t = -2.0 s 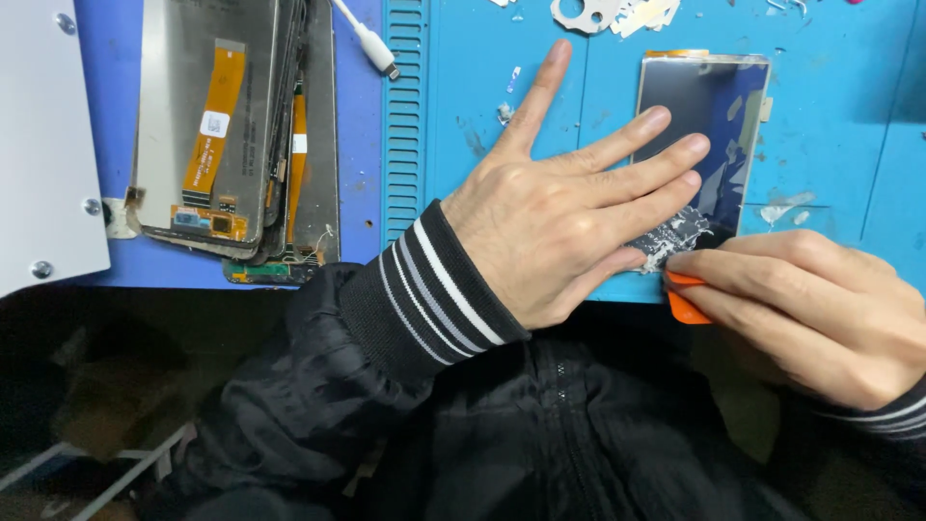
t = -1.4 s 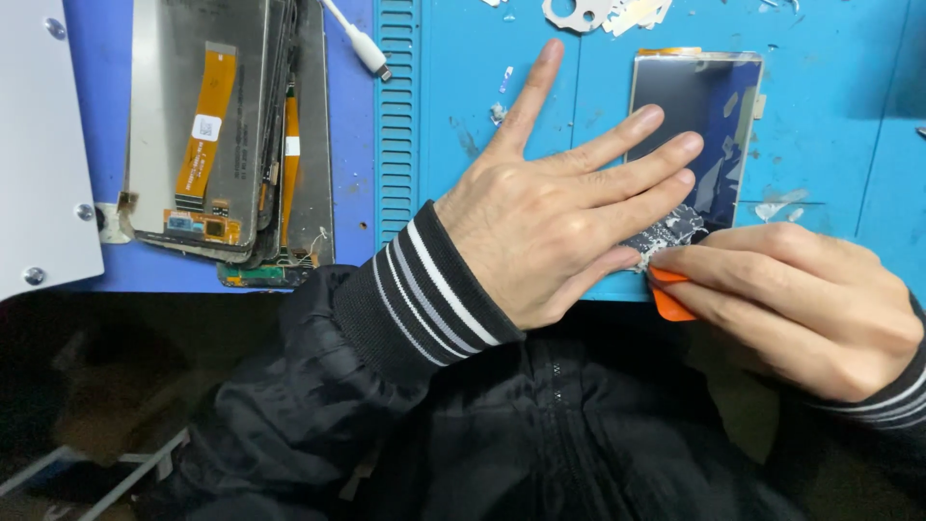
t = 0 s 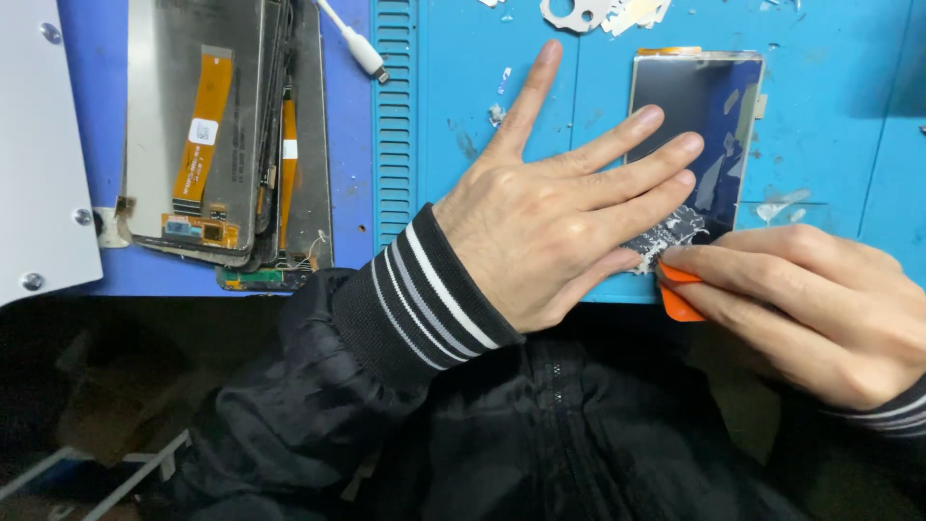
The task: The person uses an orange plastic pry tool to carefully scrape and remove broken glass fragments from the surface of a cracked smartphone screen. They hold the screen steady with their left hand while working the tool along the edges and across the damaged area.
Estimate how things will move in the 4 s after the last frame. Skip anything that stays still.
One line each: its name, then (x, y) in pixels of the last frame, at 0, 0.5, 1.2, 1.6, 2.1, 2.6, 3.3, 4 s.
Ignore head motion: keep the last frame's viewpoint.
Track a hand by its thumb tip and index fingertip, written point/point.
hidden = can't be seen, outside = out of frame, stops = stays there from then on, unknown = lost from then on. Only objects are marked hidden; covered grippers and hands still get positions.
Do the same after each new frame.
right hand: (689, 315)/(680, 272) (681, 299)/(677, 271) (711, 317)/(696, 274) (682, 303)/(687, 273) (678, 297)/(676, 273) (676, 297)/(675, 272) (689, 311)/(685, 278) (699, 323)/(689, 283)

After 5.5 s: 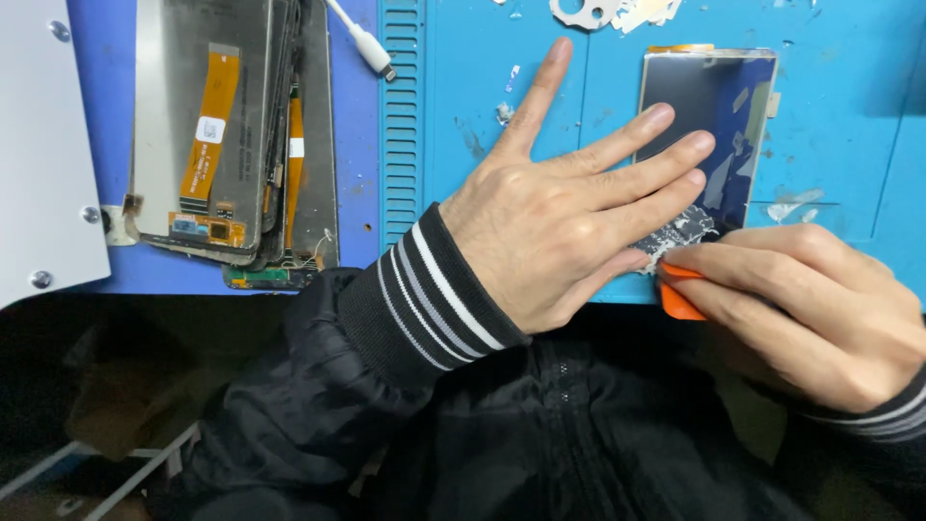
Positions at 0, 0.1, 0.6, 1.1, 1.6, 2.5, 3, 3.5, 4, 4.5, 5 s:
orange plastic pry tool: (683, 292) (684, 292) (740, 290) (701, 282) (694, 280) (712, 285) (710, 282) (731, 288) (705, 275) (710, 268) (712, 281)
right hand: (682, 307)/(680, 273) (691, 310)/(679, 272) (750, 325)/(726, 271) (702, 304)/(699, 267) (695, 294)/(688, 259) (717, 305)/(714, 274) (714, 301)/(705, 270) (728, 309)/(725, 272) (722, 300)/(705, 255) (715, 278)/(700, 246) (721, 304)/(706, 262)

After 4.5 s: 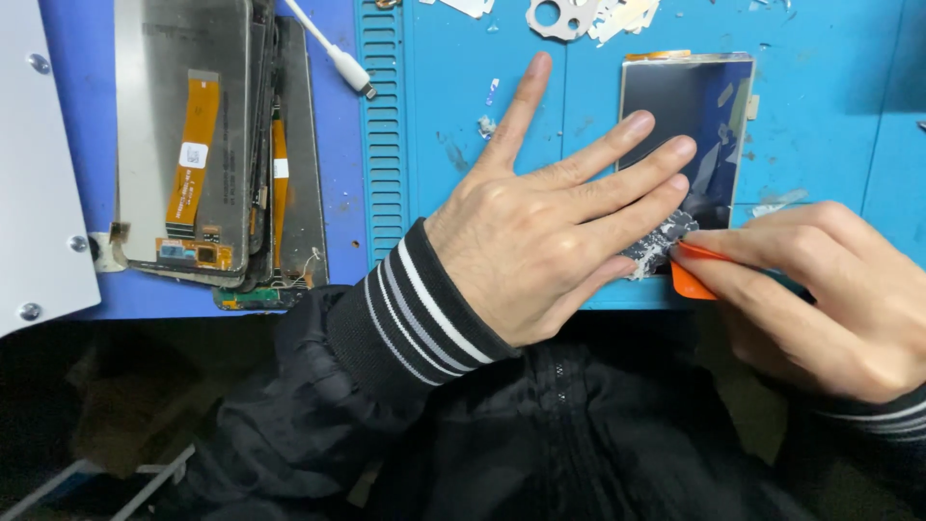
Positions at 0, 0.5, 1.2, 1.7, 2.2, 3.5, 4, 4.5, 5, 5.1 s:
orange plastic pry tool: (694, 272) (698, 285) (698, 298) (677, 294) (693, 298) (708, 291) (691, 287) (675, 281) stops
left hand: (643, 262)/(694, 180) (648, 267)/(696, 182) (651, 284)/(713, 198) (655, 281)/(706, 198) (658, 285)/(720, 201) (640, 266)/(691, 180) stops
right hand: (700, 282)/(684, 250) (707, 308)/(690, 266) (703, 323)/(689, 284) (679, 314)/(666, 279) (698, 331)/(677, 288) (741, 333)/(700, 270) (699, 315)/(685, 269) (684, 297)/(675, 261) (689, 306)/(678, 265) (697, 311)/(677, 267)

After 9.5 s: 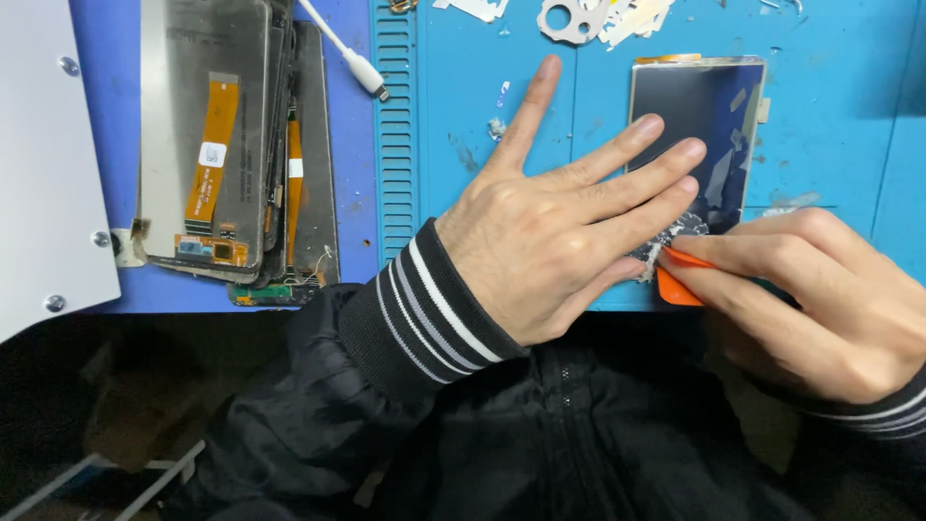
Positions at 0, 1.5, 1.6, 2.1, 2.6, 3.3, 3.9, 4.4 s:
orange plastic pry tool: (681, 278) (694, 289) (679, 282) (723, 290) (708, 281) (706, 268) stops
right hand: (691, 302)/(678, 260) (714, 319)/(693, 266) (686, 300)/(684, 264) (728, 320)/(712, 266) (723, 314)/(707, 263) (725, 287)/(696, 251) (726, 286)/(701, 249) (721, 281)/(704, 251)

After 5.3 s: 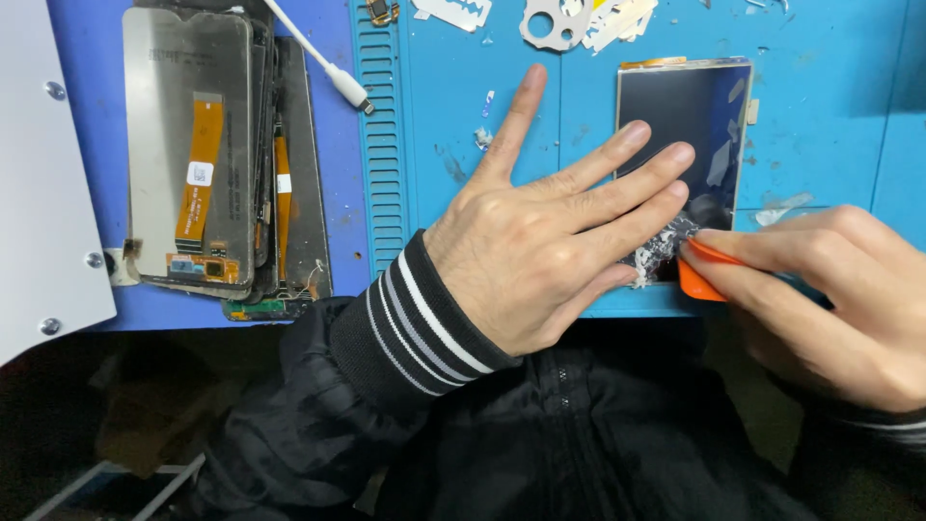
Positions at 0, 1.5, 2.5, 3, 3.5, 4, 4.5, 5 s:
orange plastic pry tool: (703, 272) (703, 261) (716, 268) (717, 265) (706, 261) (692, 257) (695, 261) (705, 265)
right hand: (728, 299)/(697, 246) (724, 280)/(697, 237) (741, 289)/(702, 239) (736, 287)/(705, 244) (726, 287)/(697, 239) (707, 273)/(680, 239) (714, 284)/(689, 239) (729, 293)/(696, 243)

